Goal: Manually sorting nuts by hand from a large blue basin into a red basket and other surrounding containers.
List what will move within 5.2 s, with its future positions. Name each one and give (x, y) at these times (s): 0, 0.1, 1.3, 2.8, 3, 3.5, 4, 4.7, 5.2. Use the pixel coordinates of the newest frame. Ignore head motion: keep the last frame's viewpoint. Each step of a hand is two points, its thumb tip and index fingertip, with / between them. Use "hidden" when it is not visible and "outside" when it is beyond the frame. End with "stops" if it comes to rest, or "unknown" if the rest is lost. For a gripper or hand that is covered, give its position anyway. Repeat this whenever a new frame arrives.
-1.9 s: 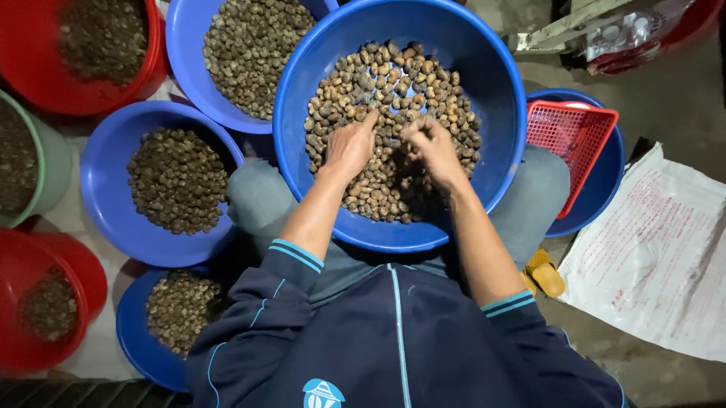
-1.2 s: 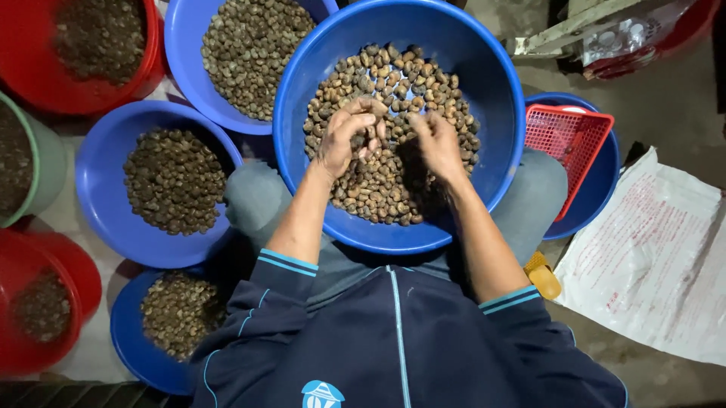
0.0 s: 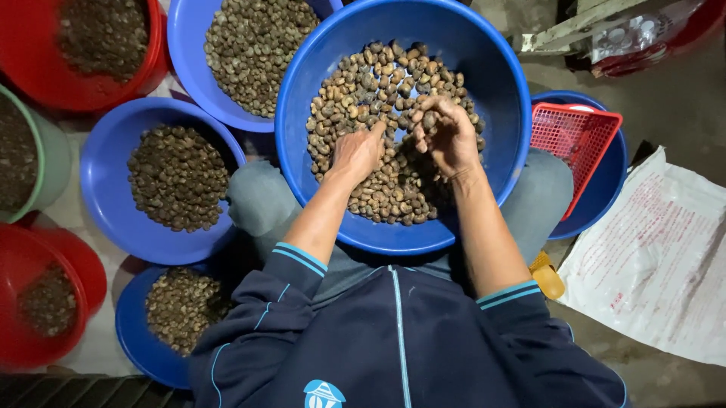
handful of brown nuts: (432, 122) (429, 127) (443, 129) (456, 135) (448, 138) (432, 144) (423, 156) (483, 143) (577, 187)
left hand: (379, 143)/(381, 135) (380, 140)/(381, 134) (379, 144)/(380, 136) (385, 143)/(382, 132) (387, 146)/(380, 139) (384, 137)/(375, 133) (444, 153)/(436, 144) (398, 149)/(406, 147) (361, 142)/(357, 136)
right hand: (443, 101)/(425, 106) (435, 93)/(429, 113) (454, 97)/(443, 115) (477, 106)/(450, 110) (457, 106)/(442, 120) (441, 117)/(427, 126) (431, 116)/(410, 136) (506, 113)/(474, 117) (640, 176)/(606, 186)

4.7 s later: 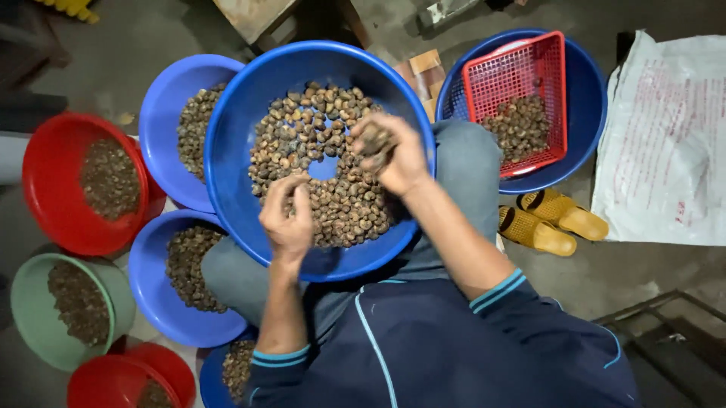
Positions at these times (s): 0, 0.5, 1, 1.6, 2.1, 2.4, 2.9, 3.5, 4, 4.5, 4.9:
handful of brown nuts: (375, 142) (539, 119) hidden hidden hidden hidden hidden hidden hidden hidden hidden
left hand: (300, 185)/(306, 180) (282, 189)/(280, 184) (299, 186)/(301, 181) (310, 190)/(308, 186) (322, 190)/(318, 182) (283, 173)/(290, 163) (319, 194)/(323, 189) (319, 189)/(313, 184) (278, 187)/(274, 181) (286, 173)/(301, 184) (285, 173)/(296, 187)
right hand: (378, 109)/(357, 124) (586, 81)/(573, 102) (373, 126)/(369, 107) (346, 175)/(345, 164) (337, 165)/(340, 156) (329, 177)/(332, 169) (333, 172)/(337, 167) (334, 193)/(335, 176) (339, 194)/(338, 179) (316, 189)/(325, 180) (320, 175)/(325, 167)

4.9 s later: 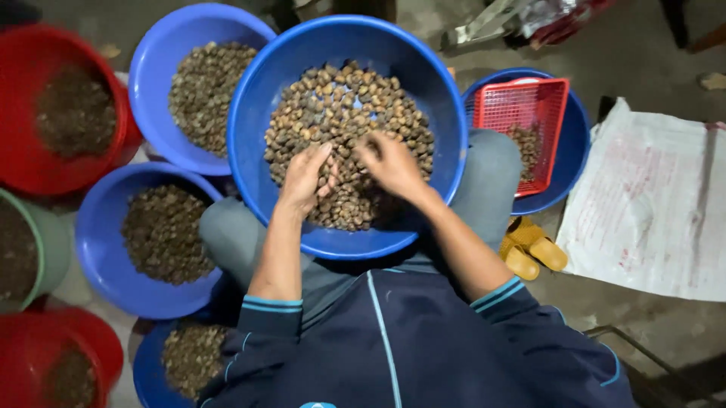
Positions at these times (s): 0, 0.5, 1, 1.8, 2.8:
handful of brown nuts: hidden hidden (378, 161) (417, 150) hidden
left hand: (325, 144)/(330, 161) (343, 171)/(336, 169) (346, 180)/(338, 170) (338, 166)/(342, 159) (320, 173)/(322, 169)
right hand: (361, 154)/(364, 149) (369, 171)/(381, 165) (373, 139)/(366, 148) (425, 112)/(401, 136) (519, 106)/(522, 95)

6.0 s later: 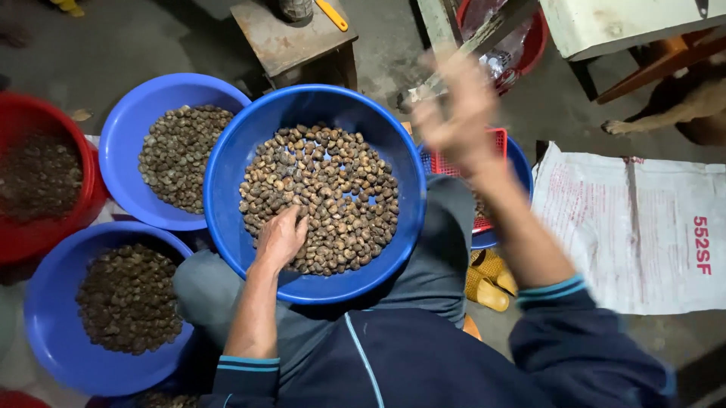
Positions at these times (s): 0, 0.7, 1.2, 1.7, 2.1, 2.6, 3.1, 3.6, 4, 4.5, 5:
left hand: (304, 222)/(301, 220) (318, 230)/(313, 212) (316, 235)/(318, 219) (320, 238)/(319, 219) (318, 239)/(321, 220) (316, 221)/(320, 210) (326, 233)/(318, 225) (325, 246)/(321, 224) (327, 242)/(321, 227) (318, 209)/(320, 223) (318, 233)/(315, 222)
right hand: (432, 97)/(431, 62) (345, 226)/(343, 214) (342, 225)/(345, 214) (341, 224)/(345, 212) (340, 225)/(345, 214) (338, 215)/(340, 209) (337, 191)/(336, 195) (341, 231)/(344, 217) (341, 230)/(343, 216) (344, 230)/(339, 219) (337, 224)/(342, 216)

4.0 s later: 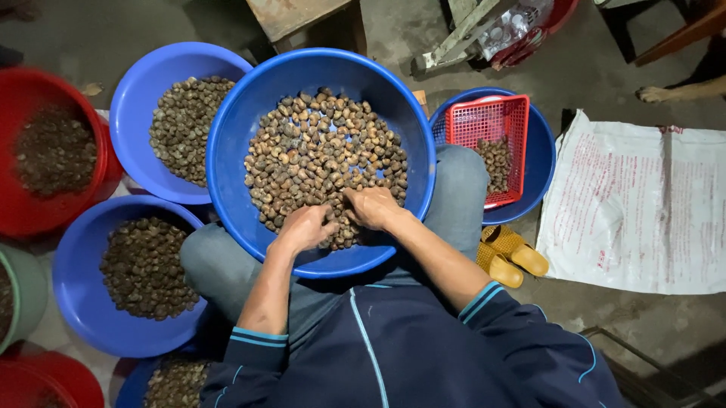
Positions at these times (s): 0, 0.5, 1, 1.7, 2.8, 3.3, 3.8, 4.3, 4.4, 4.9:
handful of brown nuts: hidden hidden hidden hidden hidden (359, 190) (357, 190) (354, 191) (356, 184) (356, 175)
left hand: (333, 227)/(328, 211) (323, 193)/(326, 208) (325, 216)/(322, 205) (333, 217)/(324, 214) (326, 207)/(325, 199) (324, 209)/(320, 202) (314, 181)/(312, 185) (313, 189)/(312, 187) (317, 199)/(312, 195) (317, 213)/(312, 198)
right hand: (349, 213)/(351, 198) (352, 213)/(348, 201) (344, 207)/(351, 198) (347, 169)/(350, 181) (350, 204)/(351, 195) (347, 170)/(339, 177) (336, 211)/(346, 197) (344, 173)/(338, 176) (346, 164)/(335, 169) (325, 186)/(333, 175)

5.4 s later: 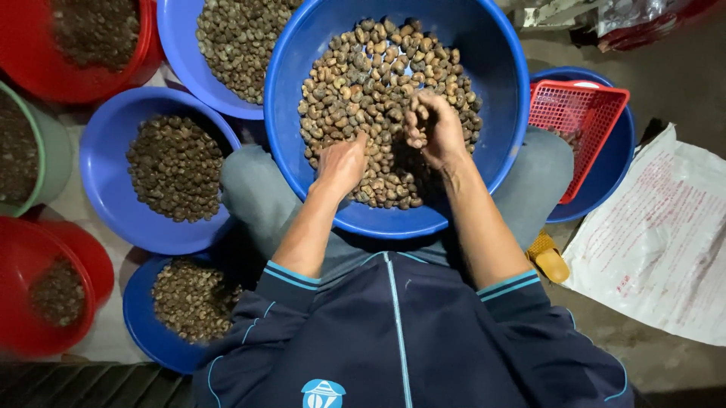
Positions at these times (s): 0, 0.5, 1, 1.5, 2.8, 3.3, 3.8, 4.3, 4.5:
handful of brown nuts: (424, 120) (411, 132) (399, 143) (426, 126) (390, 151) (378, 165) (435, 153) (588, 156) hidden
left hand: (363, 158)/(361, 144) (373, 146)/(370, 139) (359, 116)/(362, 134) (373, 151)/(374, 136) (368, 115)/(372, 119) (363, 121)/(366, 130) (337, 115)/(339, 115) (347, 146)/(342, 137) (353, 149)/(348, 141)
right hand: (420, 90)/(417, 106) (395, 147)/(395, 137) (392, 122)/(390, 124) (431, 88)/(422, 109) (385, 127)/(380, 134) (384, 126)/(362, 148) (450, 106)/(420, 123) (629, 152)/(603, 146) (627, 163)/(607, 169)

